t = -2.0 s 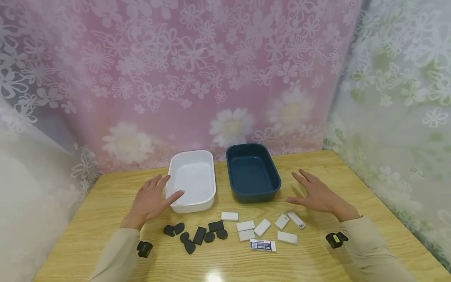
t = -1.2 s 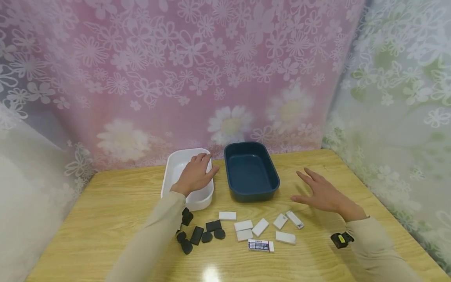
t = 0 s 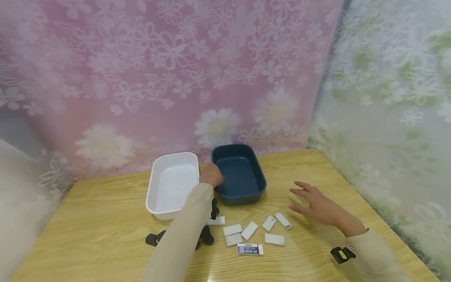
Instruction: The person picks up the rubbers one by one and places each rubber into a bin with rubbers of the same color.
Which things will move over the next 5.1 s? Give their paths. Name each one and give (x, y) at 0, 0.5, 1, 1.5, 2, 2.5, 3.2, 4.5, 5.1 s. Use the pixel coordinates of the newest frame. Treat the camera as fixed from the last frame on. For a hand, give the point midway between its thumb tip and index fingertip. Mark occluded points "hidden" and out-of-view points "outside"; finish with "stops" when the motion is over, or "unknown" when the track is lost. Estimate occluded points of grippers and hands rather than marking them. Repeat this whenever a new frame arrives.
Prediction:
white eraser with dark end mark: (283, 221) (283, 221) (282, 219) (279, 195) (258, 174) (241, 174) (234, 181) (236, 185) (236, 185)
right hand: (293, 198) (285, 218) (283, 220) (283, 197) (262, 176) (246, 176) (240, 182) (272, 200) (274, 240)

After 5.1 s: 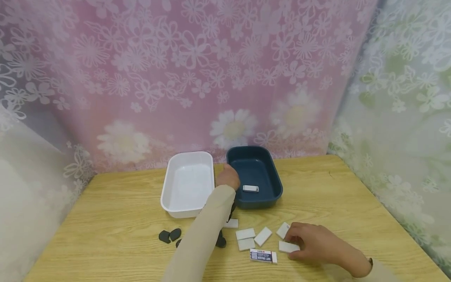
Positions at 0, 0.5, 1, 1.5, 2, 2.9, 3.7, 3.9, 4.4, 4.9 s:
white rectangular eraser: (289, 248) (288, 236) (281, 196) (268, 182) (262, 174) (252, 174) (250, 180) stops
right hand: (290, 249) (290, 239) (285, 199) (273, 184) (267, 177) (256, 174) (259, 176) (265, 178) (288, 195) (289, 224)

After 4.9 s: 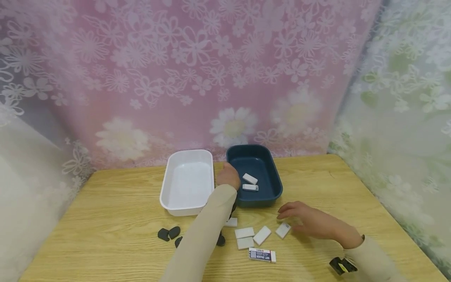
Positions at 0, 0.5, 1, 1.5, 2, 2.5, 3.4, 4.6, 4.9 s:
white eraser with small green mark: (283, 230) (282, 229) (279, 220) (271, 187) (267, 176) (264, 176) (265, 187) stops
right hand: (289, 224) (286, 230) (282, 220) (277, 189) (272, 178) (269, 176) (267, 179) (269, 234) (268, 236)

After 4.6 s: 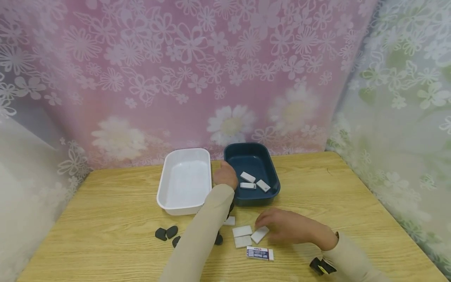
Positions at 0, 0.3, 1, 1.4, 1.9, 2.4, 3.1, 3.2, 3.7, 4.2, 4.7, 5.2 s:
white rectangular eraser: (260, 233) (260, 234) (258, 227) (259, 197) (255, 182) (251, 187) (250, 192) stops
right hand: (267, 233) (266, 235) (265, 226) (266, 199) (262, 185) (258, 187) (261, 186) (263, 188) (270, 203) (264, 227) (260, 250) (264, 253)

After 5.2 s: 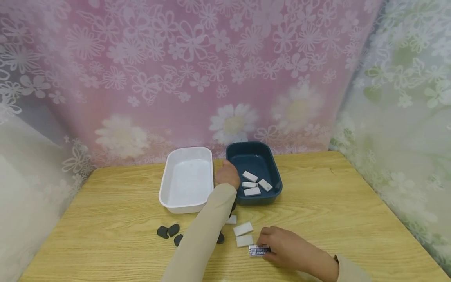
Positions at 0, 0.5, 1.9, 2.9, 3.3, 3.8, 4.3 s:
white eraser in blue printed sleeve: (261, 251) (261, 251) (262, 178) (254, 183) stops
right hand: (265, 253) (264, 252) (267, 182) (258, 181) (261, 179) (275, 159) (276, 158)

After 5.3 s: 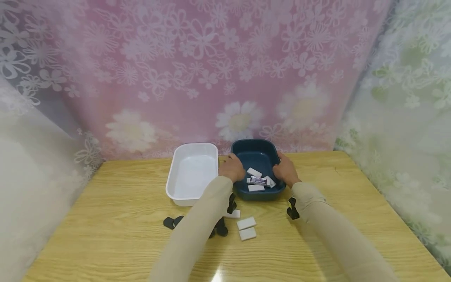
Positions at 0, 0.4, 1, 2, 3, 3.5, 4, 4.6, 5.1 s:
white rectangular eraser: (233, 214) (233, 214) (233, 214) (235, 212) (244, 167) (249, 166) (246, 169) (242, 173) (242, 173)
left hand: (242, 162) (253, 185) (241, 215) (237, 213) (249, 170) (253, 167) (253, 167) (246, 193) (251, 218)

